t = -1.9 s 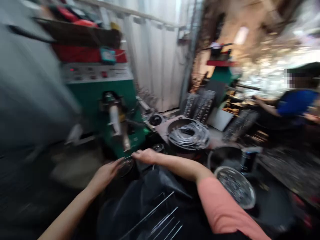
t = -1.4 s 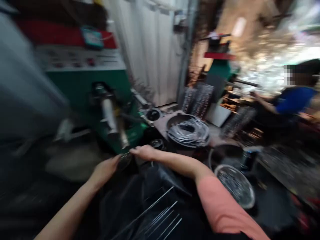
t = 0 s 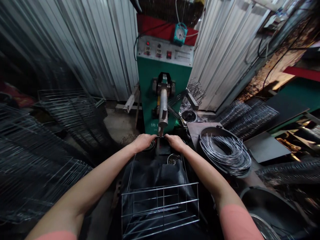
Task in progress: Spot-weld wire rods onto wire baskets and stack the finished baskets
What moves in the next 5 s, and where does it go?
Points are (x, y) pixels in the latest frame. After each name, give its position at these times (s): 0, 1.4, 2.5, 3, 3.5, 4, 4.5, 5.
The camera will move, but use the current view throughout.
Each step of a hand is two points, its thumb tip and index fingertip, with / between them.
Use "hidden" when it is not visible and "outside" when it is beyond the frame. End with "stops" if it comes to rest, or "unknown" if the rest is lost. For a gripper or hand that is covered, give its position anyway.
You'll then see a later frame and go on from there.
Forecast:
wire basket with arched handle: (160, 202) (161, 203) (160, 200) (160, 199) (161, 200) (160, 203) (164, 205) (166, 205)
left hand: (153, 140)/(156, 139) (155, 139)/(157, 140) (155, 138)/(157, 140) (155, 138)/(157, 139) (152, 138)/(155, 139) (143, 141)/(144, 148) (121, 204)/(131, 202) (139, 220)/(143, 209)
right hand: (166, 139)/(164, 138) (167, 139)/(165, 138) (165, 138)/(166, 141) (168, 138)/(173, 142) (170, 138)/(171, 144) (175, 140)/(171, 146) (199, 197)/(188, 202) (200, 205)/(193, 210)

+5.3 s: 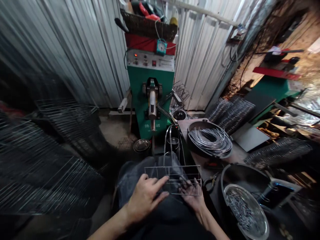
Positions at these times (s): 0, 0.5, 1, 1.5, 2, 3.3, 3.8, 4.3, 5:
wire basket with arched handle: (173, 176) (159, 159) (149, 167) (141, 171) (140, 162) hidden hidden (142, 162) (141, 166)
left hand: (167, 193)/(169, 178) (148, 162)/(154, 156) (140, 175)/(146, 167) (139, 181)/(135, 176) (141, 175)/(137, 169) unknown
right hand: (192, 177)/(190, 182) (162, 176)/(161, 177) (164, 178)/(166, 183) (158, 184)/(160, 190) (236, 194)/(237, 191) (232, 193)/(233, 192) (228, 178)/(231, 179) (242, 195)/(240, 195) (156, 141)/(157, 146)

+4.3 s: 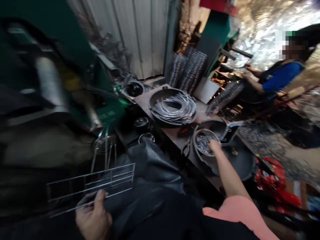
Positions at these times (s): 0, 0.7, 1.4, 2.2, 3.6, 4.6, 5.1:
wire basket with arched handle: (94, 183) (92, 192) (86, 176) (81, 167) (93, 172) (85, 174) (89, 177)
short wire piece: hidden (105, 148) (99, 135) (94, 128) hidden hidden hidden
left hand: (105, 190)/(101, 194) (91, 202)/(93, 205) (84, 185)/(87, 190) (74, 171)/(78, 176) (92, 200)/(83, 186) (76, 186)/(70, 188) (80, 186)/(77, 192)
right hand: (210, 145)/(209, 144) (100, 147)/(108, 151) (98, 134)/(105, 139) (94, 126)/(100, 131) (110, 150)/(117, 160) unknown

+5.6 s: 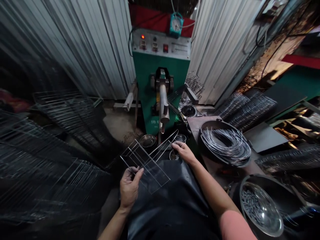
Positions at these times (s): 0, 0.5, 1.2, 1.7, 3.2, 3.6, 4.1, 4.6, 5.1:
wire basket with arched handle: (146, 165) (146, 160) (145, 154) (146, 153) (41, 233) hidden hidden hidden hidden
rectangular wire basket: hidden hidden hidden hidden hidden (46, 184) (46, 184) (46, 184) (36, 190)
short wire piece: (172, 143) (167, 139) (164, 134) hidden hidden hidden hidden hidden hidden
left hand: (141, 169)/(137, 171) (141, 161)/(136, 165) (141, 154)/(137, 158) (143, 155)/(139, 158) (32, 236)/(17, 233) unknown
right hand: (171, 144)/(172, 150) (167, 139)/(167, 145) (166, 134)/(166, 140) (165, 153)/(162, 156) unknown

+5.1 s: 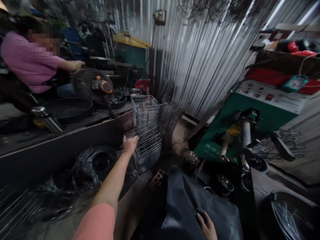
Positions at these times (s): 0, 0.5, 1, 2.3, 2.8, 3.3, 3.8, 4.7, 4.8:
rectangular wire basket: (143, 139) (143, 140) (143, 142) (210, 179) (212, 170) (213, 178) (214, 179) (212, 178) (211, 178)
left hand: (138, 139)/(138, 138) (145, 150)/(143, 148) (143, 147)/(142, 146) (210, 164)/(213, 160) (215, 172)/(209, 166) (223, 182)/(213, 169) (225, 184)/(213, 171) (221, 183)/(210, 172) (220, 182)/(210, 172)
right hand: (197, 212)/(195, 210) (197, 211)/(194, 209) (198, 209)/(195, 208) (241, 185)/(236, 188) (240, 190)/(231, 188) (284, 229)/(296, 233) outside outside outside

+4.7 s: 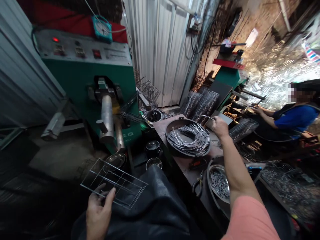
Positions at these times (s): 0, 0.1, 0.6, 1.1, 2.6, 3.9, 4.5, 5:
rectangular wire basket: (114, 184) (114, 184) (103, 184) (99, 173) (104, 166) (103, 166) (105, 166) (107, 167)
U-shaped wire rod: (209, 119) (213, 114) (166, 148) (141, 148) (139, 150) (138, 147) (139, 147) (142, 148)
left hand: (115, 188)/(106, 183) (114, 188)/(106, 183) (95, 178)/(92, 172) (95, 168)/(93, 158) (104, 160)/(103, 151) (104, 157)/(102, 149) stops
right hand: (213, 120)/(211, 119) (220, 117)/(218, 117) (169, 132)/(169, 133) (148, 144)/(148, 144) (144, 143)/(142, 144) (142, 140)/(141, 141) (143, 140)/(142, 141) (149, 139)/(143, 138)

